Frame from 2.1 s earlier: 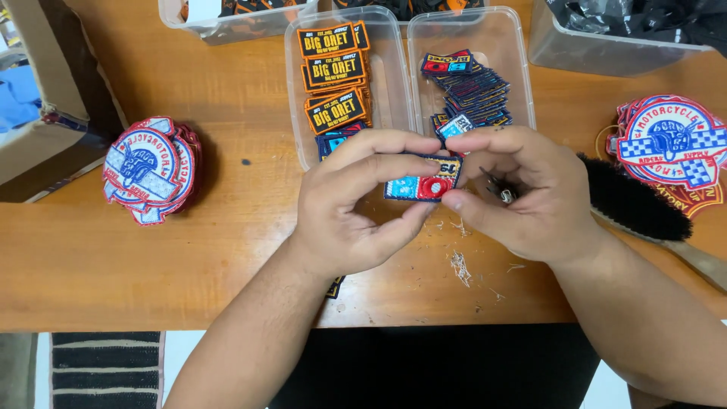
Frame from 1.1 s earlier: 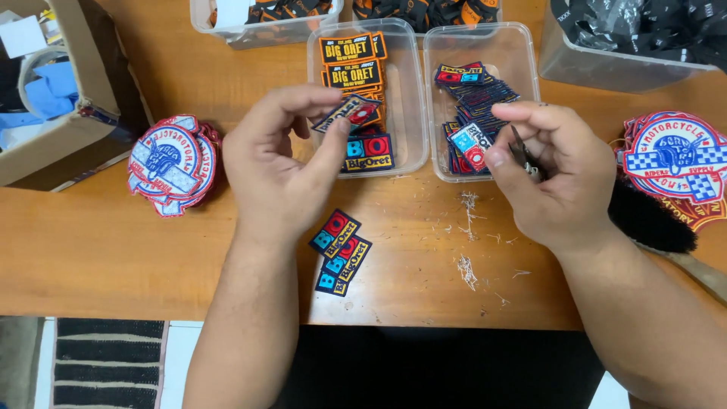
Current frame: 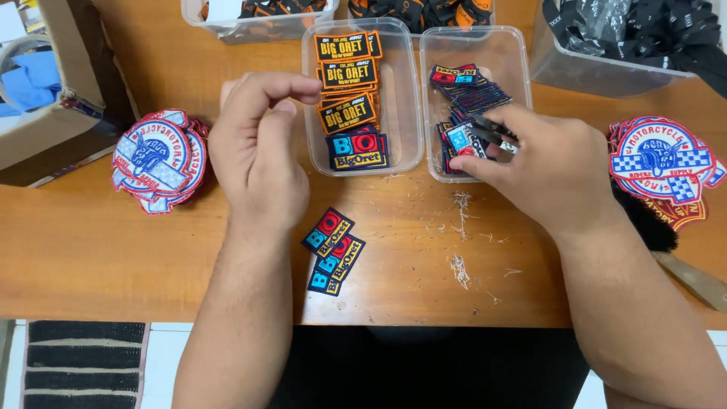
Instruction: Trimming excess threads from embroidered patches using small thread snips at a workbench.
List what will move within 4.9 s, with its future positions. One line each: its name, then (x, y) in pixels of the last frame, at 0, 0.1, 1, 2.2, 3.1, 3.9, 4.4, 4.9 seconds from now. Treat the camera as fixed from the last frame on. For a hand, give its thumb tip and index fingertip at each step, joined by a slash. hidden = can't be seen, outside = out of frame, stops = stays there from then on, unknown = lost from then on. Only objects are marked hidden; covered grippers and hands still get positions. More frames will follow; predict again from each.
small black thread snips: (494, 133) (498, 127) (492, 180) (512, 162) (519, 125) (540, 117) (529, 134) (526, 141)
blue and red BigOret patch: (463, 143) (462, 145) (444, 183) (442, 172) (350, 125) (347, 145) stops
left hand: (283, 108)/(318, 92) (266, 104)/(294, 87) (447, 201)/(442, 176) (419, 183)/(421, 165) (325, 136)/(331, 95) (365, 157)/(305, 163) (349, 299)/(325, 220) (345, 285)/(325, 236)
right hand: (458, 161)/(490, 120) (458, 163)/(493, 121) (465, 183)/(449, 167) (476, 160)/(476, 154) (496, 131)/(505, 109) (505, 112)/(521, 84) (495, 123)/(504, 99) (494, 134)/(495, 110)

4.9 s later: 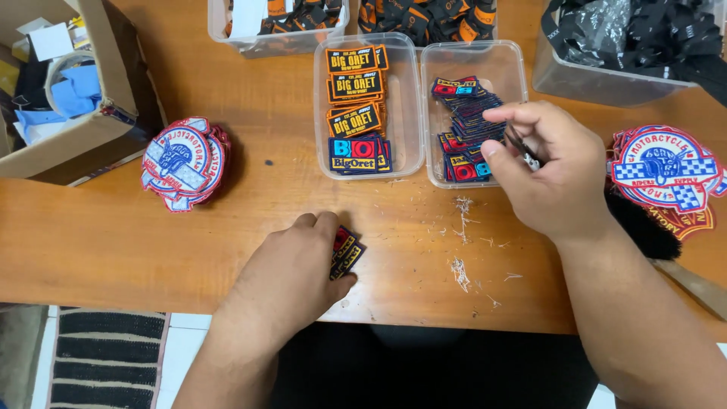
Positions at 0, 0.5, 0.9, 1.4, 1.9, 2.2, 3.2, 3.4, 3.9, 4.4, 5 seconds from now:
small black thread snips: (521, 148) (515, 152) (498, 182) (519, 159) (535, 158) (532, 166) (527, 170) (514, 166) (524, 123) (520, 133) (495, 141)
small bunch of BigOret patches: (343, 251) (393, 219) (453, 158) (448, 145) (446, 140) (452, 142) (474, 162) (460, 181) (364, 120) (363, 149) (322, 151)
left hand: (348, 284)/(331, 236) (354, 243)/(379, 221) (438, 175)/(429, 153) (440, 174)/(438, 123) (416, 169)/(437, 107) (426, 170)/(442, 110) (454, 204)/(469, 154) (452, 222)/(453, 173) (370, 143)/(381, 90) (385, 174)/(394, 129) (427, 165)/(453, 156)
right hand: (491, 141)/(491, 119) (488, 146)/(483, 129) (452, 210)/(463, 146) (473, 160)/(470, 143) (484, 156)/(484, 145) (485, 157)/(479, 157) (467, 173)/(488, 164) (455, 188)/(478, 133) (498, 129)/(509, 119) (484, 175)/(511, 131) (488, 139)/(489, 135)

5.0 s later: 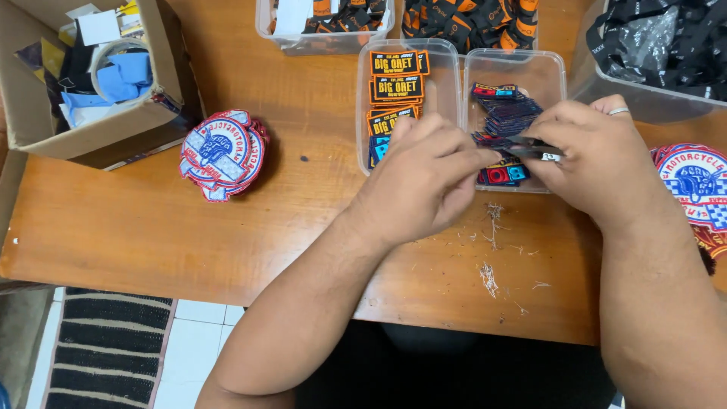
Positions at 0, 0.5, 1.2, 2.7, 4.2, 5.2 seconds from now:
small black thread snips: (529, 149) (534, 182) (544, 179) (543, 162) (515, 163) (509, 166)
blue and red BigOret patch: (491, 143) (476, 167) (489, 154) (453, 147) (463, 163) (462, 165)
left hand: (471, 169)/(500, 160) (470, 177)/(472, 120) (458, 159)/(464, 133) (460, 156)/(433, 134) (471, 169)/(478, 144) (471, 171)/(478, 145)
right hand: (522, 147)/(524, 143) (482, 168)/(497, 160) (505, 162)/(508, 119) (521, 171)/(533, 130) (502, 170)/(520, 145) (501, 172)/(509, 155)

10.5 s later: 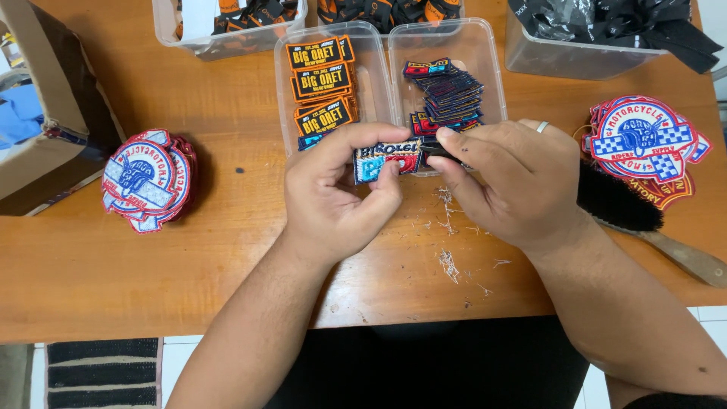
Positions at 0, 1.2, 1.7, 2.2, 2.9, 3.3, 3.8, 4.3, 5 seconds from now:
small black thread snips: (441, 150) (446, 157) (443, 151) (440, 153) (435, 155) (443, 159) (428, 154) stops
right hand: (436, 155)/(445, 135) (428, 168)/(436, 134) (429, 162)/(448, 131) (427, 159)/(444, 133) (425, 165)/(441, 140) (423, 172)/(435, 139) (420, 164)/(433, 140) (424, 161)/(429, 140) (427, 161)/(431, 143)

